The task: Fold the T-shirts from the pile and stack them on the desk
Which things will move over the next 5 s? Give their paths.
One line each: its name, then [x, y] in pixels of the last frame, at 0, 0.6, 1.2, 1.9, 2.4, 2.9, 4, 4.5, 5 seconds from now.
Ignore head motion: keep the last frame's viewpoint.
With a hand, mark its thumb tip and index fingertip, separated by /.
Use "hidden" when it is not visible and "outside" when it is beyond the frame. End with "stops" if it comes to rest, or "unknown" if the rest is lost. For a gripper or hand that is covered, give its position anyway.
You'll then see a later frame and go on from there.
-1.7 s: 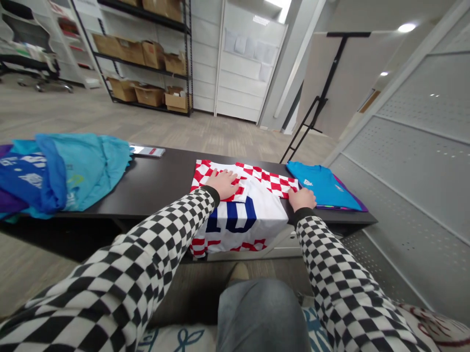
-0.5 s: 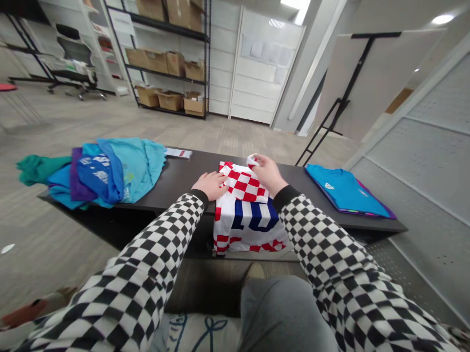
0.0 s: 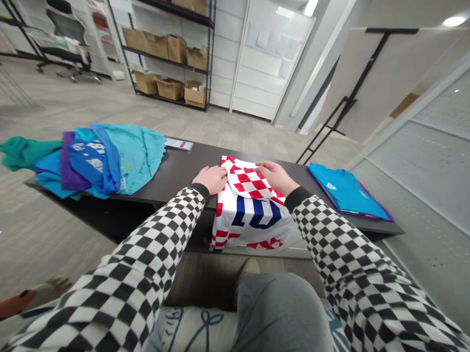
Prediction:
left hand: [226, 176]/[229, 176] [235, 181]/[240, 172] [298, 221]/[297, 228] [289, 216]/[290, 223] [294, 217]/[293, 226] [291, 229]/[289, 230] [280, 230]/[281, 235] [289, 222]/[290, 233] [283, 220]/[283, 229]
right hand: [256, 168]/[253, 166] [267, 186]/[264, 178] stops

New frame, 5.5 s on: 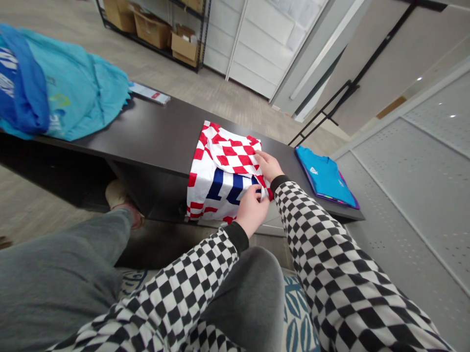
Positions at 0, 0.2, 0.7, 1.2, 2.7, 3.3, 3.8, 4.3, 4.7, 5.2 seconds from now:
left hand: [266, 198]/[264, 188] [264, 193]/[263, 183] [264, 199]/[263, 201] [270, 192]/[266, 201] [198, 252]/[196, 253] [230, 167]/[235, 162] [209, 147]/[213, 140] unknown
right hand: [255, 155]/[253, 151] [255, 158]/[253, 151] [256, 161]/[254, 152] [256, 161]/[253, 153] [253, 158]/[252, 151] [253, 157]/[252, 152] [255, 156]/[251, 155] [255, 145]/[252, 143] [291, 193]/[283, 187] [284, 203]/[285, 199]

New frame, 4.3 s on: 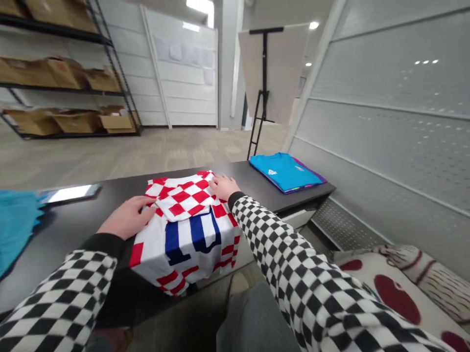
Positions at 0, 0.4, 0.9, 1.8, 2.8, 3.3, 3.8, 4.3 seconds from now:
red and white checkered number 10 jersey: [189, 223] [190, 224] [192, 224] [192, 225] [198, 227] [198, 229] [199, 229] [198, 235]
right hand: [209, 182]/[207, 180] [260, 210]/[252, 207] [268, 213]/[268, 209] [275, 219]/[271, 210] [240, 238]/[245, 231] [239, 231]/[241, 232] [234, 247]/[234, 240] [231, 269]/[233, 262]

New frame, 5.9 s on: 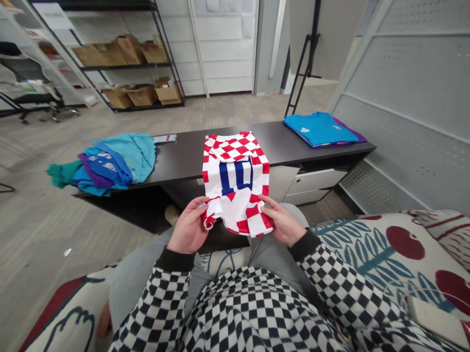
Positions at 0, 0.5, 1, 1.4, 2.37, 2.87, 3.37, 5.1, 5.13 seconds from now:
red and white checkered number 10 jersey: [236, 180] [235, 180] [235, 176] [235, 170] [234, 150] [233, 159] stops
left hand: [210, 205]/[207, 200] [206, 212]/[206, 211] [197, 225]/[209, 202] [195, 198]/[208, 188] [204, 129]/[206, 125] [209, 140]/[208, 136] unknown
right hand: [258, 209]/[258, 196] [269, 207]/[267, 201] [277, 203]/[270, 197] [279, 182]/[274, 179] [261, 120]/[259, 122] [250, 135]/[250, 133] [250, 132]/[251, 130] stops

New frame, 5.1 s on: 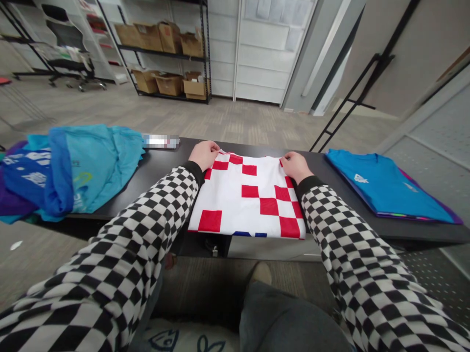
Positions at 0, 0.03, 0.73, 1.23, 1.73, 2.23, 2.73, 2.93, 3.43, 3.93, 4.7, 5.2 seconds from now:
red and white checkered number 10 jersey: [248, 193] [248, 193] [248, 194] [247, 190] [244, 216] [246, 258] [243, 201] [246, 192] [243, 185] [231, 190] [264, 188] [263, 182]
left hand: [218, 153]/[219, 152] [218, 153]/[219, 152] [224, 175]/[226, 155] [202, 226]/[221, 206] [168, 262]/[192, 249] [189, 177]/[185, 190] [211, 157]/[207, 163] [215, 152]/[208, 155] [214, 165]/[220, 158] [187, 183]/[195, 167] [247, 273]/[264, 264] [243, 198]/[244, 195]
right hand: [281, 158]/[280, 161] [281, 158]/[280, 162] [276, 180]/[270, 161] [284, 232]/[270, 209] [332, 263]/[317, 251] [319, 196]/[314, 201] [278, 169]/[279, 174] [274, 161]/[277, 164] [291, 159]/[288, 163] [253, 246]/[239, 219] [298, 185]/[292, 186] [280, 156]/[281, 156]

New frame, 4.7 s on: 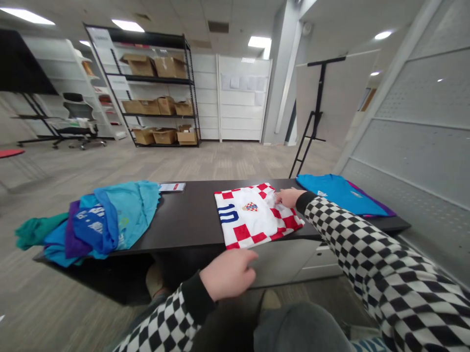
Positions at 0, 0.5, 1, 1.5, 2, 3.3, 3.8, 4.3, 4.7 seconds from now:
red and white checkered number 10 jersey: [256, 212] [255, 207] [269, 208] [273, 208] [273, 211] [364, 145] [341, 193] [344, 193] [346, 194]
left hand: [251, 272]/[262, 266] [240, 221]/[241, 219] [286, 239]/[283, 243] [256, 243]/[258, 224] [254, 237]/[257, 238] [356, 138]/[339, 142] [336, 211]/[328, 215] [339, 217]/[333, 220] [307, 226]/[309, 219]
right hand: [281, 205]/[277, 206] [263, 185]/[265, 185] [272, 190]/[269, 189] [287, 235]/[283, 216] [318, 235]/[307, 230] [436, 126]/[447, 133] [391, 212]/[385, 213] [398, 217]/[388, 215] [322, 217]/[320, 207]

